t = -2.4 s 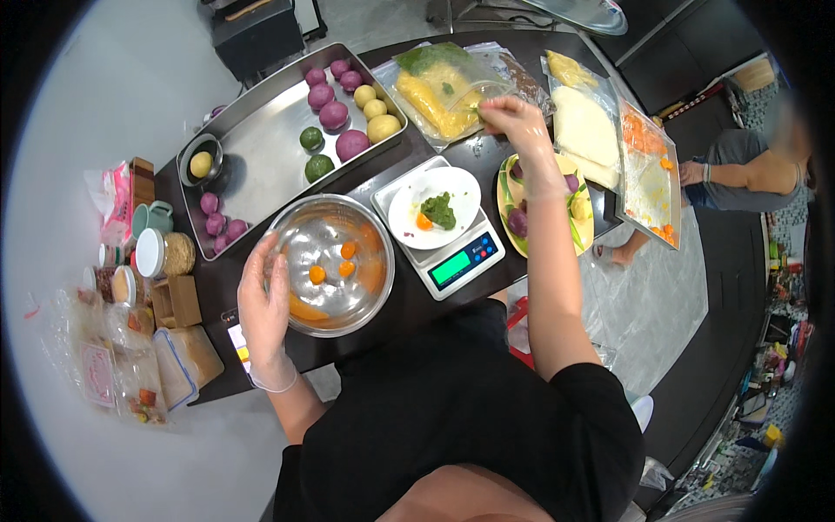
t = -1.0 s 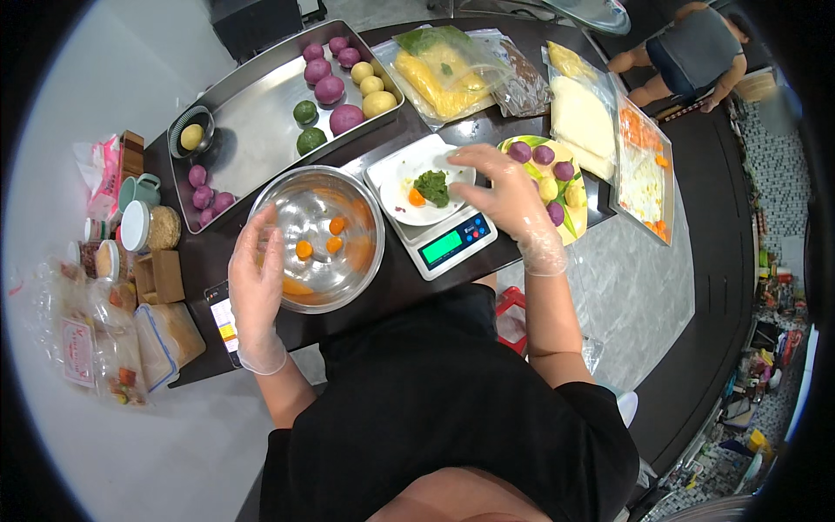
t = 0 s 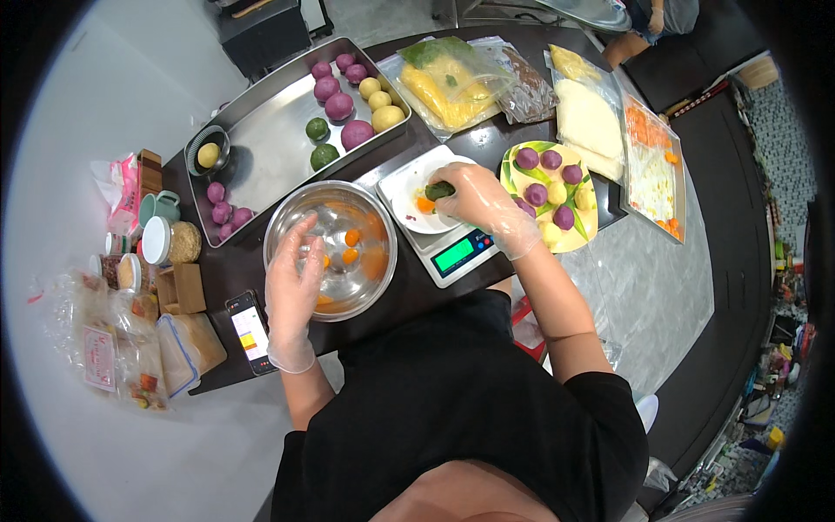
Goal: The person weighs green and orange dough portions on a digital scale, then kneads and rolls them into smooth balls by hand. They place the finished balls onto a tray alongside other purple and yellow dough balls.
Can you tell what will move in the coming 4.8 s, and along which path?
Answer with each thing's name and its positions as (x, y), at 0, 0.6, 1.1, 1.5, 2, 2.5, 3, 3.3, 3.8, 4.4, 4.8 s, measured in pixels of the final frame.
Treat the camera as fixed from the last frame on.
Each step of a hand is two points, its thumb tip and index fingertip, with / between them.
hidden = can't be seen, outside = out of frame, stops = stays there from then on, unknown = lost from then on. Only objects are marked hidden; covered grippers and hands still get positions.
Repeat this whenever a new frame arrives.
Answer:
green dough portion: (440, 191) (332, 238) (318, 268) (317, 258) (317, 255) (318, 257) (332, 250) (315, 254) (306, 223) hidden hidden
left hand: (319, 243)/(312, 217) (313, 215)/(343, 194) (293, 220)/(308, 252) (299, 229)/(311, 239) (299, 229)/(309, 236) (298, 234)/(309, 240) (306, 228)/(332, 203) (309, 239)/(322, 204) (294, 240)/(330, 215) (299, 239)/(319, 219) (291, 237)/(314, 204)
right hand: (445, 202)/(438, 183) (340, 257)/(325, 217) (456, 196)/(443, 176) (447, 195)/(441, 188) (451, 197)/(443, 188) (457, 199)/(455, 194) (399, 214)/(394, 204) (332, 271)/(322, 254) (302, 261)/(302, 241) (301, 261)/(298, 247) (300, 276)/(290, 260)

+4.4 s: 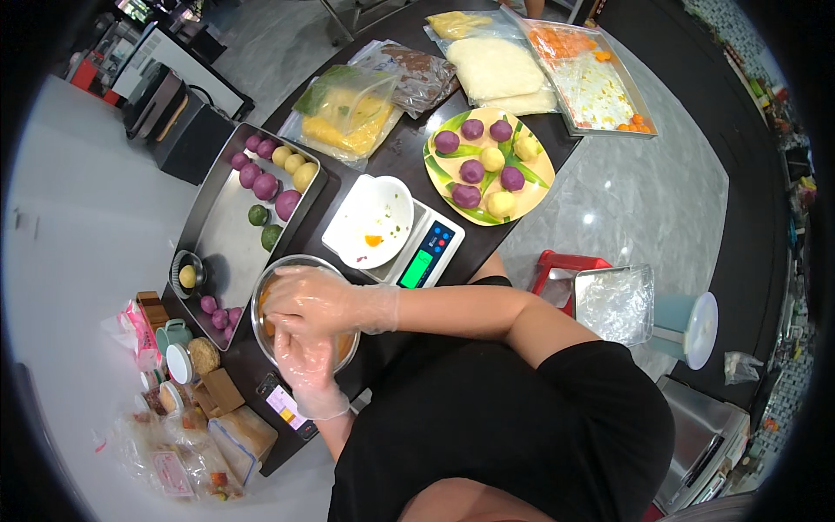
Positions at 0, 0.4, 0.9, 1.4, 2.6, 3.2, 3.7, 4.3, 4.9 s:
left hand: (278, 319)/(285, 297) (269, 322)/(278, 285) (276, 319)/(295, 284) (288, 314)/(301, 288) (285, 317)/(298, 286) (282, 317)/(298, 282) (279, 313)/(292, 277) (269, 324)/(280, 291) (278, 323)/(282, 304)
right hand: (283, 339)/(277, 328) (287, 352)/(275, 342) (283, 340)/(269, 327) (281, 347)/(272, 335) (285, 338)/(267, 326) (282, 334)/(267, 321) (283, 354)/(271, 341) (284, 339)/(273, 327) (286, 296)/(286, 289)

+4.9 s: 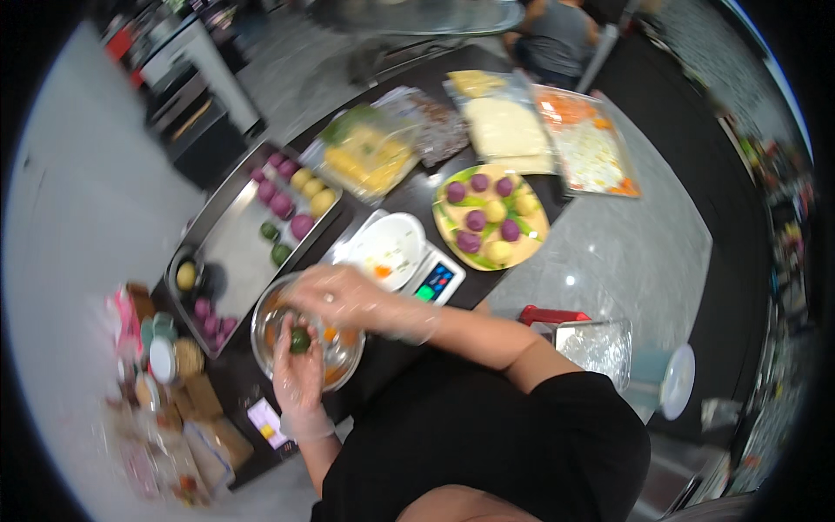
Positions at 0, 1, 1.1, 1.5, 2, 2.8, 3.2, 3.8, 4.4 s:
green dough portion: (299, 339) (301, 333) (302, 332) (303, 330) (269, 349) (302, 325) (293, 333) stops
small orange yolk-like piece: (382, 270) (382, 270) (382, 270) (382, 270) (382, 270) (388, 251) (374, 251) (379, 238) (375, 241)
left hand: (278, 338)/(285, 320) (278, 326)/(303, 292) (284, 328)/(308, 294) (273, 334)/(290, 310) (251, 348)/(257, 327) (296, 335)/(292, 303) (288, 338)/(282, 310) stops
right hand: (297, 309)/(296, 304) (296, 357)/(276, 344) (293, 353)/(274, 340) (303, 297)/(293, 284) (385, 264)/(379, 250) (388, 256)/(383, 244) (378, 259)/(373, 247) (384, 239)/(375, 234) (383, 240)/(375, 235)

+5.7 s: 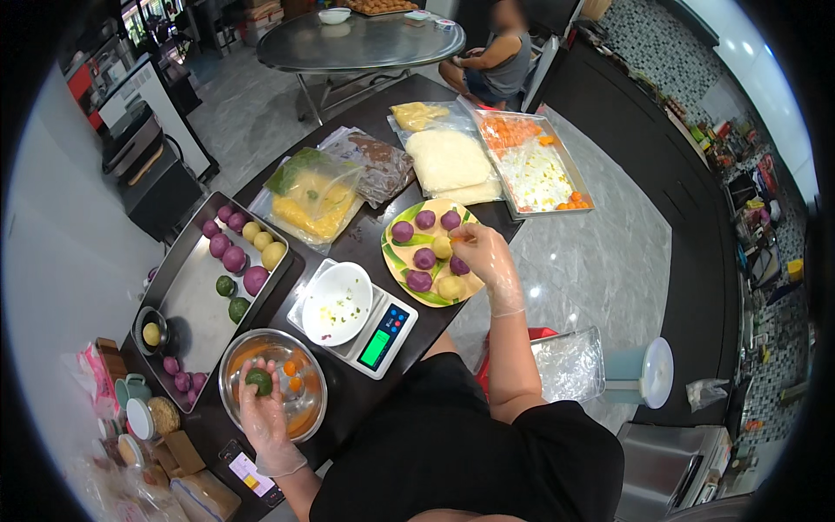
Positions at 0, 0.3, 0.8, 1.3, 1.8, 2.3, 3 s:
small orange yolk-like piece: (454, 240) (452, 240) (456, 222) (437, 223) (348, 310) (314, 339) (435, 241)
left hand: (253, 382)/(248, 361) (255, 385)/(247, 360) (252, 385)/(247, 361) (255, 387)/(246, 360) (262, 379)/(256, 353) (269, 385)/(258, 355) (263, 380)/(255, 354)
right hand: (457, 245)/(457, 235) (451, 242)/(447, 236) (462, 222)/(457, 215) (441, 230)/(436, 224) (356, 314)/(346, 306) (322, 349)/(313, 337) (438, 239)/(433, 230)

